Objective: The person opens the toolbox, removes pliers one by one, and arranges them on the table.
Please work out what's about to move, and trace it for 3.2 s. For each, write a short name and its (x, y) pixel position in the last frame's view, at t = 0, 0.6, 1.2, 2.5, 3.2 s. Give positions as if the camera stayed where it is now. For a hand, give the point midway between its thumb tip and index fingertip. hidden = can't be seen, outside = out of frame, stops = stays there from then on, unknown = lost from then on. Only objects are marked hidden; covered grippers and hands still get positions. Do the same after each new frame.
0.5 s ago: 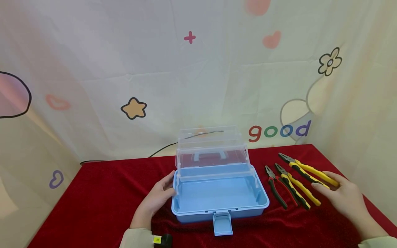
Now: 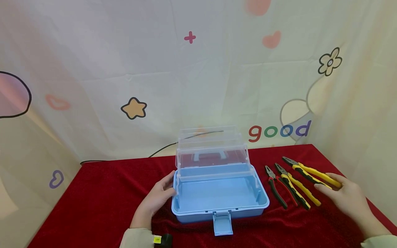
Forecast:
large yellow and black pliers: (310, 172) (310, 175) (308, 175) (306, 178) (305, 179)
right hand: (314, 176) (315, 176) (313, 176) (310, 184) (311, 184)

